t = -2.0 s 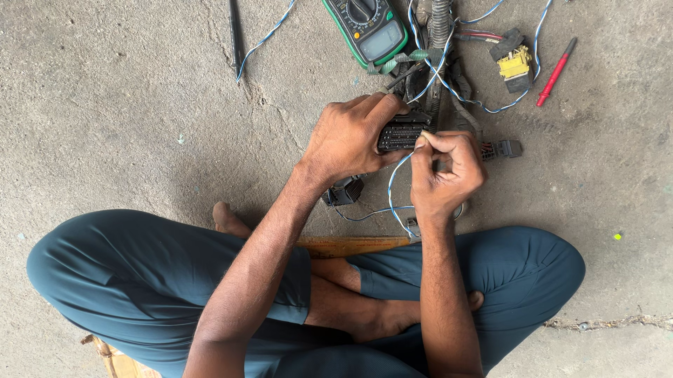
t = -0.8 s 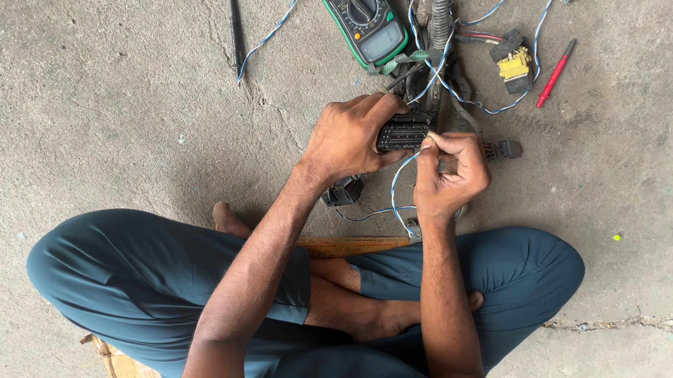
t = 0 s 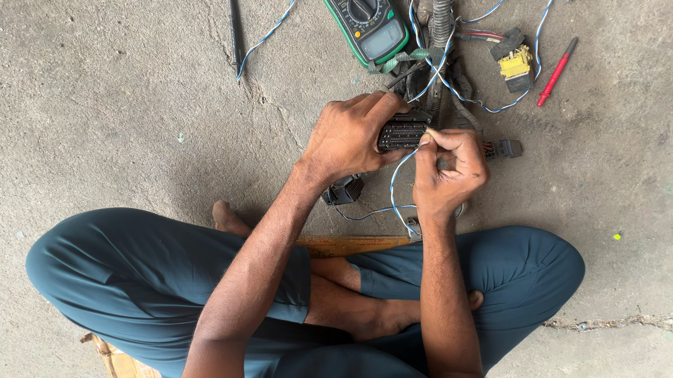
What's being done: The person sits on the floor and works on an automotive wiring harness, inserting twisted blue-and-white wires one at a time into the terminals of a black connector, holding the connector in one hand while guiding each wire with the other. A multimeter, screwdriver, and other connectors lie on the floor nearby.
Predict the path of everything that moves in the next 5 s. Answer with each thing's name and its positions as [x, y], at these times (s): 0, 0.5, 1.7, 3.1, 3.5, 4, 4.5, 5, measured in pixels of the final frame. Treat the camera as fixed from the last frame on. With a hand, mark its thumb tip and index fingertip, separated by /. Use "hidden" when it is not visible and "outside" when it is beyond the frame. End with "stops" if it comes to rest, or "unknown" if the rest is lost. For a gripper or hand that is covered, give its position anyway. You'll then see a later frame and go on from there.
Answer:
twisted blue-and-white wire: [392, 184] [391, 184] [393, 183] [393, 187] [396, 186] [395, 180] [395, 179] [406, 190]
left hand: [404, 151]/[402, 105] [404, 151]/[402, 105] [404, 149]/[401, 105] [403, 150]/[399, 104] [406, 152]/[402, 105] [409, 150]/[402, 106] [408, 150]/[402, 106] [423, 157]/[414, 115]

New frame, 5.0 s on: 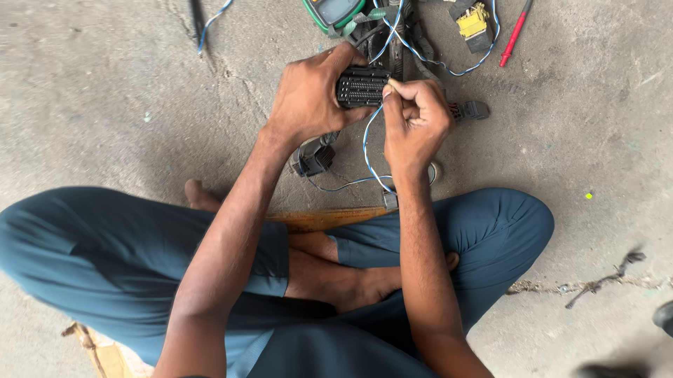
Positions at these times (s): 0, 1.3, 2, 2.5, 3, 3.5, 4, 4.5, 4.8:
large black multi-pin connector with purple tab: [363, 87] [371, 116] stops
smaller black multi-pin connector: [313, 160] [337, 210] [290, 157] [302, 163] [302, 164] [275, 159] [265, 170] stops
twisted blue-and-white wire: [365, 142] [489, 285] [308, 247] [349, 203] [353, 195] [362, 186] [371, 196] [382, 201] [415, 187]
left hand: [376, 104]/[362, 60] [385, 261]/[343, 237] [287, 148]/[294, 140] [303, 124]/[314, 149] [316, 129]/[323, 152] [330, 155]/[302, 109] [361, 180]/[358, 164] [358, 180]/[354, 172] [316, 164]/[295, 123]
right hand: [388, 87]/[393, 90] [575, 242]/[569, 229] [326, 222]/[327, 212] [323, 164]/[325, 156] [332, 157]/[335, 151] [371, 149]/[368, 144] [375, 160]/[367, 162] [388, 163]/[381, 172] [420, 149]/[419, 143]

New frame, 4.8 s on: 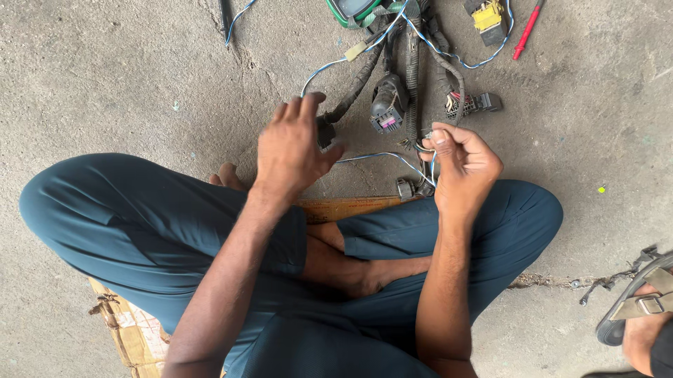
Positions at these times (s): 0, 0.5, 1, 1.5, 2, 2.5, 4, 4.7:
smaller black multi-pin connector: [324, 130] [337, 155] [319, 148] [305, 145] [300, 151] [305, 154] [302, 163] [304, 164]
twisted blue-and-white wire: [432, 168] [376, 154] [417, 156] [409, 154] [405, 157] [409, 159] [403, 175] [403, 173]
left hand: [338, 146]/[320, 107] [353, 131]/[344, 137] [350, 119]/[350, 135] [349, 118]/[350, 134] [346, 120]/[348, 132] stops
right hand: [437, 131]/[436, 126] [395, 152]/[396, 148] [364, 145]/[365, 142] [361, 142]/[362, 138] [354, 145]/[354, 142] [360, 145]/[359, 142] [354, 151]/[353, 148] [353, 153]/[354, 152]

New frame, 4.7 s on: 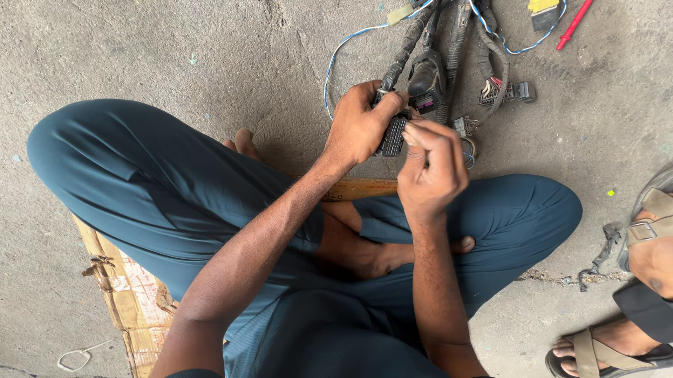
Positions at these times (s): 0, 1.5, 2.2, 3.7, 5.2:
twisted blue-and-white wire: [468, 156] [470, 156] [471, 155] [469, 157] [493, 143]
right hand: [413, 130]/[413, 128] [415, 135]/[416, 133] [414, 135]/[416, 133] [407, 137]/[409, 135] [417, 144]/[421, 132]

